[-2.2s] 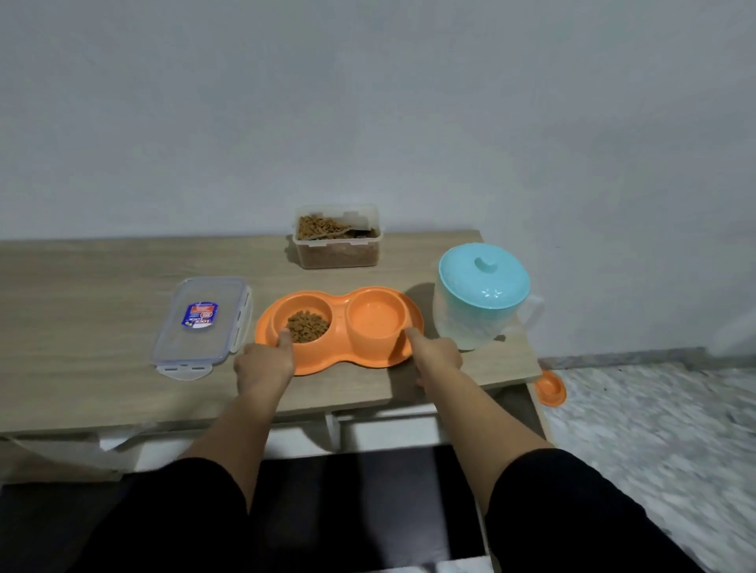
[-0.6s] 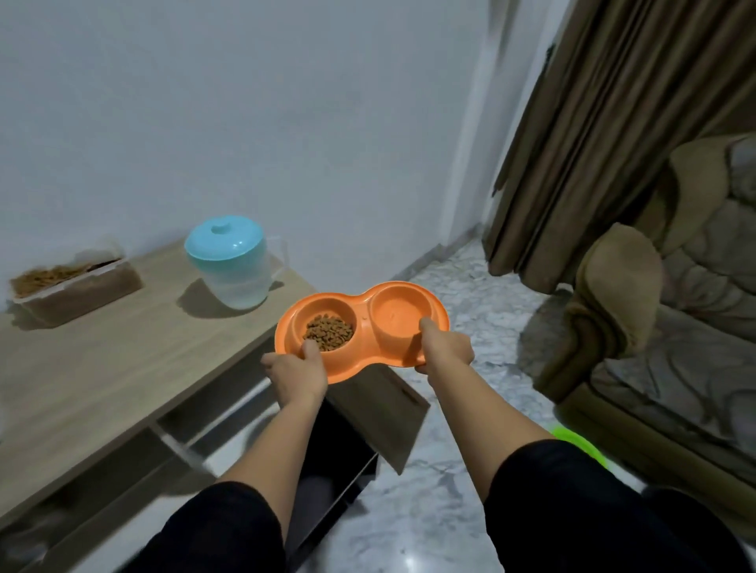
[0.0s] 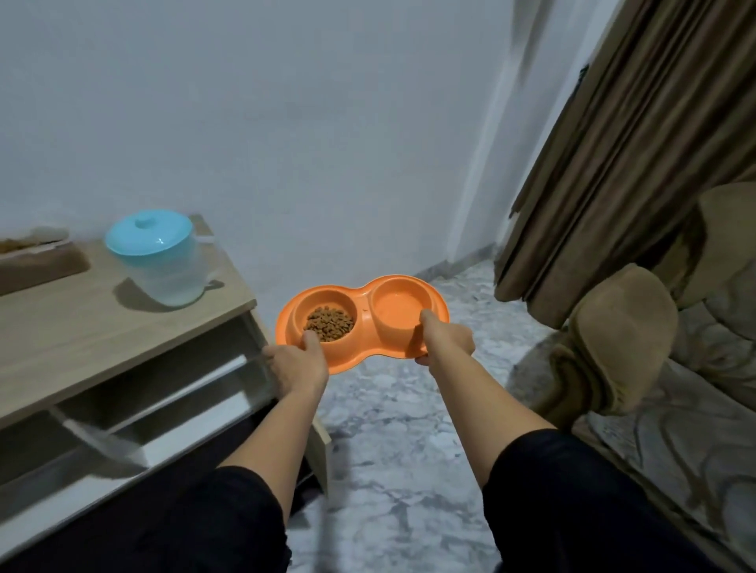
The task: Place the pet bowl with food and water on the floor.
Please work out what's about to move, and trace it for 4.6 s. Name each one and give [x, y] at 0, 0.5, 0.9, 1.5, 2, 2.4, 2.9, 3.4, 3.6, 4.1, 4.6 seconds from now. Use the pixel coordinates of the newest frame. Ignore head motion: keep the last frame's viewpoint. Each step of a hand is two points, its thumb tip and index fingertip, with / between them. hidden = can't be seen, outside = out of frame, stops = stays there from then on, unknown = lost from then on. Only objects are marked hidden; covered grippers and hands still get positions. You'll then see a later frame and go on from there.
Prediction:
orange double pet bowl: [364, 321] [380, 287] [394, 260] [355, 263] [321, 308] [309, 347] [301, 363] stops
left hand: [304, 333]/[279, 353] [329, 297]/[301, 312] [356, 275]/[336, 297] [333, 279]/[319, 297] [305, 323]/[307, 336] [296, 362]/[296, 370] [288, 376]/[291, 387] [286, 378]/[289, 393] [287, 378]/[286, 393] [292, 368]/[285, 383] [333, 347]/[332, 357]
right hand: [421, 313]/[432, 332] [430, 282]/[437, 299] [431, 244]/[439, 257] [385, 253]/[385, 259] [344, 298]/[347, 302] [328, 337]/[333, 343] [318, 355]/[323, 358] [318, 357]/[323, 362] [317, 357]/[321, 363] [331, 351]/[333, 354] [357, 336]/[360, 343]

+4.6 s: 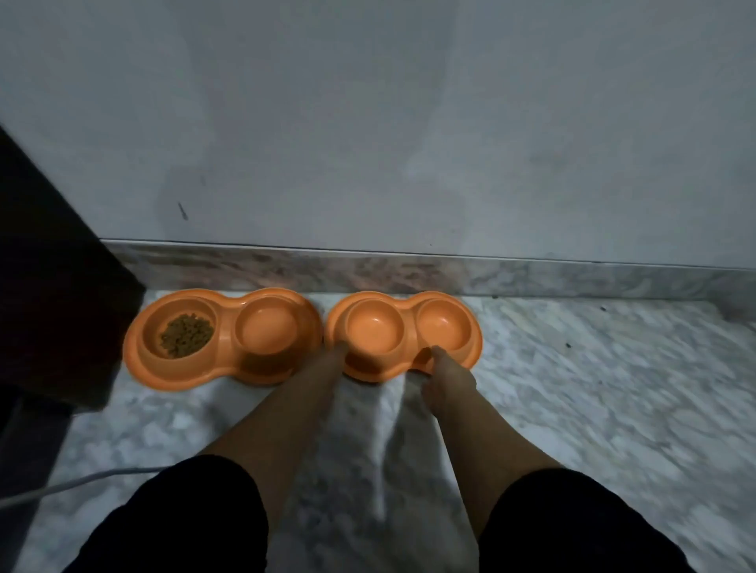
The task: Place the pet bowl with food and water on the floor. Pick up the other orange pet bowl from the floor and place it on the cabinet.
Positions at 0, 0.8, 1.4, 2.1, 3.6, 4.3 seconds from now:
orange double pet bowl: [406, 334] [407, 328] [501, 229] hidden hidden hidden
left hand: [346, 338]/[335, 359] [357, 327]/[334, 350] unknown
right hand: [429, 345]/[426, 369] [457, 329]/[451, 347] unknown

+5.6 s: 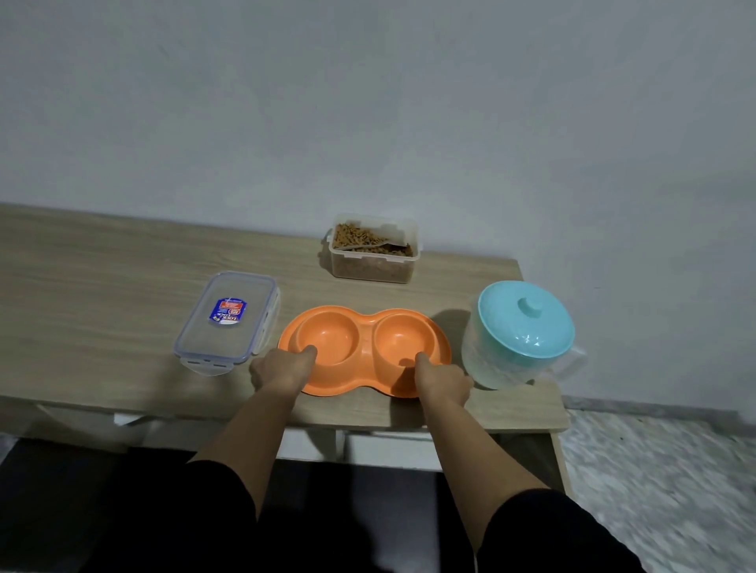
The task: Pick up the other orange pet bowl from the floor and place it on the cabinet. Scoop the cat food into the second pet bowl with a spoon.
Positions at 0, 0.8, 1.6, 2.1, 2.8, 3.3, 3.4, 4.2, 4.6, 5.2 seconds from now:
clear plastic cat food container: [373, 250] [373, 250] [365, 244] [330, 293] [321, 319] [306, 317] [307, 320] [265, 335] [230, 339] [247, 335]
metal spoon: [377, 245] [377, 245] [377, 245] [377, 245] [371, 263] [360, 291] [357, 294] [356, 287] [384, 281] [343, 270]
left hand: [310, 346]/[293, 367] [330, 250]/[332, 267] [328, 217]/[321, 223] [265, 272]/[289, 275] [245, 297]/[259, 293] [233, 316]/[221, 302] [235, 322]/[221, 305] [211, 357]/[184, 350] [181, 377]/[147, 380] [195, 359]/[156, 359]
right hand: [423, 352]/[444, 371] [414, 268]/[436, 273] [409, 259]/[399, 268] [384, 263]/[389, 222] [345, 244]/[346, 253] [365, 276]/[349, 296] [358, 286]/[340, 305] [383, 278]/[370, 286] [415, 274]/[402, 279] [354, 253]/[339, 263]

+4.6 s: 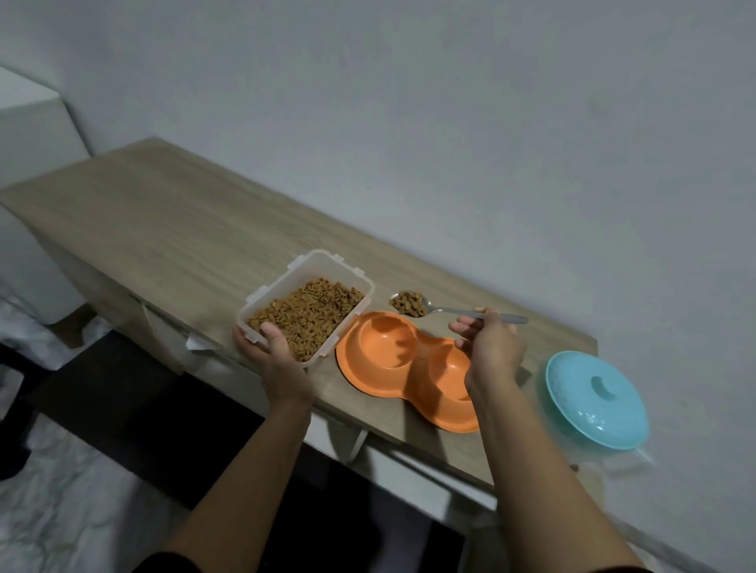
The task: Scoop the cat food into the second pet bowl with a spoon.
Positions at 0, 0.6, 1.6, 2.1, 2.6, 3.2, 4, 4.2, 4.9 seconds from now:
clear plastic cat food container: [307, 311] [323, 311] [327, 311] [300, 307] [313, 313] [321, 318] [330, 321] [332, 320] [299, 308]
metal spoon: [452, 311] [419, 287] [398, 308] [447, 316] [412, 292] [382, 319] [386, 325] [382, 326] [430, 311]
left hand: [266, 325]/[238, 318] [284, 315]/[252, 303] [283, 316]/[262, 298] [255, 316]/[231, 307] [272, 317]/[248, 302] [280, 321]/[257, 297] [288, 311]/[269, 292] [291, 312]/[272, 293] [252, 318]/[232, 307]
right hand: [494, 313]/[482, 312] [447, 273]/[430, 277] [432, 294]/[414, 301] [474, 308]/[452, 314] [434, 287]/[417, 285] [395, 304]/[378, 314] [396, 310]/[379, 320] [394, 311]/[378, 319] [454, 311]/[444, 313]

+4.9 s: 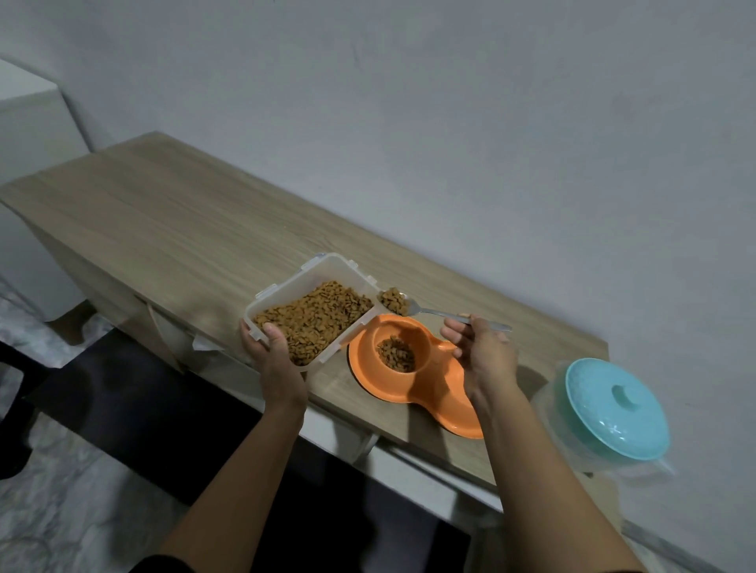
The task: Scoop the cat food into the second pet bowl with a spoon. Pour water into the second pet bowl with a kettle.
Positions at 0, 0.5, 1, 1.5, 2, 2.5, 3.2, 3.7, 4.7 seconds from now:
clear plastic cat food container: [313, 313] [324, 320] [367, 332] [391, 325] [466, 291] stops
metal spoon: [442, 313] [436, 299] [359, 333] [472, 285] stops
clear pitcher with blue lid: [605, 418] [605, 418] [605, 418] [605, 418] [605, 418] [605, 418] [605, 418] [605, 418] [579, 420]
left hand: [267, 323]/[245, 311] [278, 330]/[254, 319] [321, 328]/[300, 310] [341, 303]/[343, 304] [437, 256]/[431, 247] [444, 254]/[439, 244] [445, 240]/[435, 234] [479, 364]/[464, 337] [431, 487]/[426, 429]
right hand: [473, 318]/[463, 320] [460, 318]/[448, 300] [377, 342]/[363, 327] [456, 319]/[444, 328] [511, 316]/[495, 325] [514, 309]/[506, 313] [546, 255]/[568, 260] [646, 380]/[659, 358] [666, 482]/[643, 471]

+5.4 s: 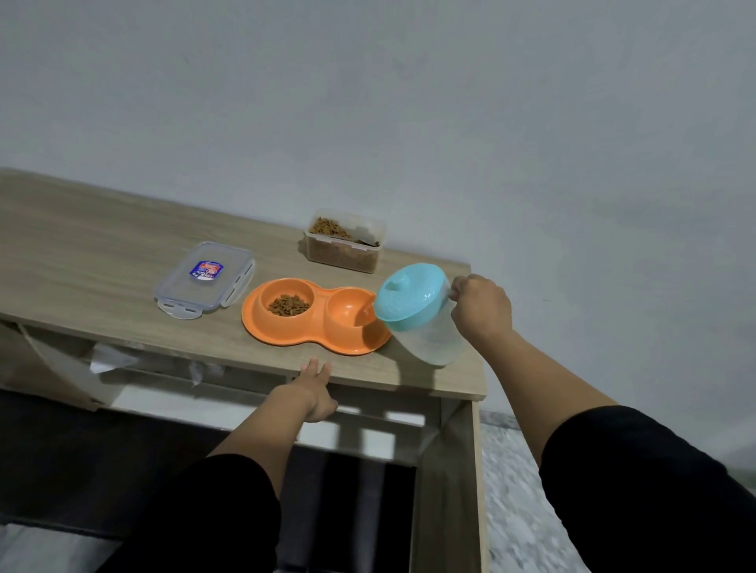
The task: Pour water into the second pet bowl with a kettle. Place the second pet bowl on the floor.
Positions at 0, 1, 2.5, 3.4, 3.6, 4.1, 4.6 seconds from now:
orange double pet bowl: [318, 315] [318, 315] [320, 318] [324, 348] [342, 367] [463, 496] outside
left hand: [332, 399]/[324, 358] [331, 401]/[323, 359] [268, 300]/[249, 324] [279, 310]/[260, 318] [296, 320]/[277, 327] [397, 422]/[367, 412] [484, 496]/[438, 476]
right hand: [473, 301]/[461, 302] [470, 296]/[456, 290] [372, 322]/[387, 348] [360, 366]/[380, 406] [381, 393]/[395, 435] outside outside

